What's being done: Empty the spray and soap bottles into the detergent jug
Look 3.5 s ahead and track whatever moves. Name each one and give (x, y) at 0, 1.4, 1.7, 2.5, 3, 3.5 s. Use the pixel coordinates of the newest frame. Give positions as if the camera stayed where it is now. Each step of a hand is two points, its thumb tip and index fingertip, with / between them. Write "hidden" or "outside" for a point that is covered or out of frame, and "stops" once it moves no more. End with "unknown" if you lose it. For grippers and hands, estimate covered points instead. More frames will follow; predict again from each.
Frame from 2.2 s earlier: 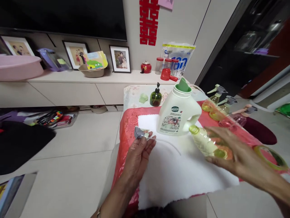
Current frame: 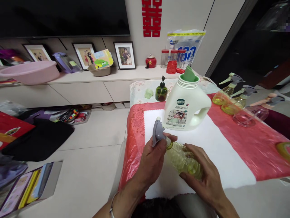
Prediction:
yellow ribbed spray bottle: (184, 160) (185, 159) (182, 157) (182, 159) (180, 159) (177, 157)
grey spray head with pale green trigger: (158, 131) (155, 129) (151, 125) (155, 126) (155, 126) (152, 126)
left hand: (168, 139)/(172, 136) (162, 136)/(166, 135) (156, 132)/(161, 131) (161, 136)/(165, 133) (161, 135)/(166, 132) (159, 133)/(163, 130)
right hand: (182, 168)/(186, 146) (209, 153)/(196, 152) (180, 173)/(196, 147) (199, 157)/(181, 150) (197, 157)/(182, 149) (189, 165)/(186, 144)

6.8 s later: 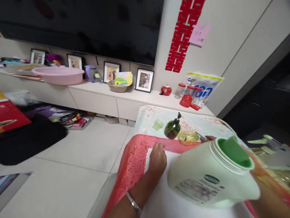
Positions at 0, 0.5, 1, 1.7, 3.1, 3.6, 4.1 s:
yellow ribbed spray bottle: hidden (189, 139) (192, 129) (184, 127) hidden hidden (191, 134)
grey spray head with pale green trigger: hidden (205, 139) (215, 121) (196, 116) hidden (198, 117) (198, 117)
left hand: (161, 152)/(166, 147) (162, 152)/(167, 148) (162, 152)/(167, 148) (162, 152)/(167, 147) (165, 151)/(165, 146) (167, 155)/(167, 151) unknown

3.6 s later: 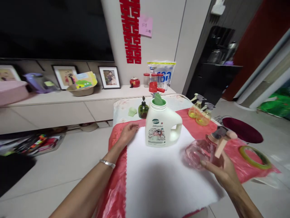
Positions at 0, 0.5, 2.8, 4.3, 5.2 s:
clear pink spray bottle: (199, 154) (160, 196) hidden (181, 99) (175, 90)
grey spray head with pink trigger: (222, 134) (162, 155) (126, 139) (132, 140) (132, 141)
left hand: (138, 127)/(138, 126) (161, 169)/(169, 158) (133, 142)/(135, 137) (137, 143)/(139, 140) (137, 144)/(139, 140)
right hand: (199, 160)/(204, 140) (170, 210)/(152, 166) unknown

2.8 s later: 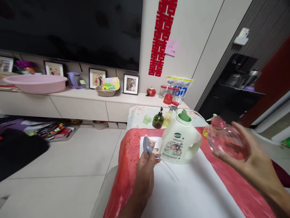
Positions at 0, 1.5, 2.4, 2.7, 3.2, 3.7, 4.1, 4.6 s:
clear pink spray bottle: hidden (210, 120) (204, 110) (203, 108) (202, 107) (206, 110) (226, 161) (200, 192)

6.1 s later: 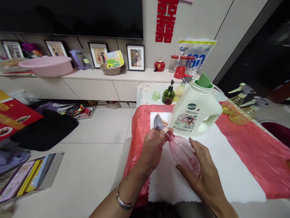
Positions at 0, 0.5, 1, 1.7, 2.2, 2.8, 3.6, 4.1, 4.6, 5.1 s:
clear pink spray bottle: (184, 154) (185, 156) (183, 158) (186, 162) (186, 166) (187, 166) (182, 164) (179, 166) (181, 168) (185, 167)
grey spray head with pink trigger: (159, 123) (162, 125) (161, 127) (162, 127) (160, 129) (158, 128) (156, 130) (157, 130) (157, 131) (156, 134)
left hand: (167, 129)/(167, 125) (171, 134)/(172, 129) (168, 131)/(173, 133) (167, 132)/(175, 136) (169, 133)/(179, 140) (166, 131)/(177, 138) (163, 134)/(173, 142) (164, 134)/(177, 143) (165, 133)/(178, 143) (165, 132)/(174, 141)
right hand: (181, 161)/(190, 140) (181, 162)/(191, 142) (180, 164)/(190, 145) (182, 171)/(196, 150) (192, 167)/(197, 148) (183, 177)/(203, 154) (195, 168)/(198, 149) (197, 161)/(189, 149) (179, 177)/(191, 155) (183, 174)/(188, 162)

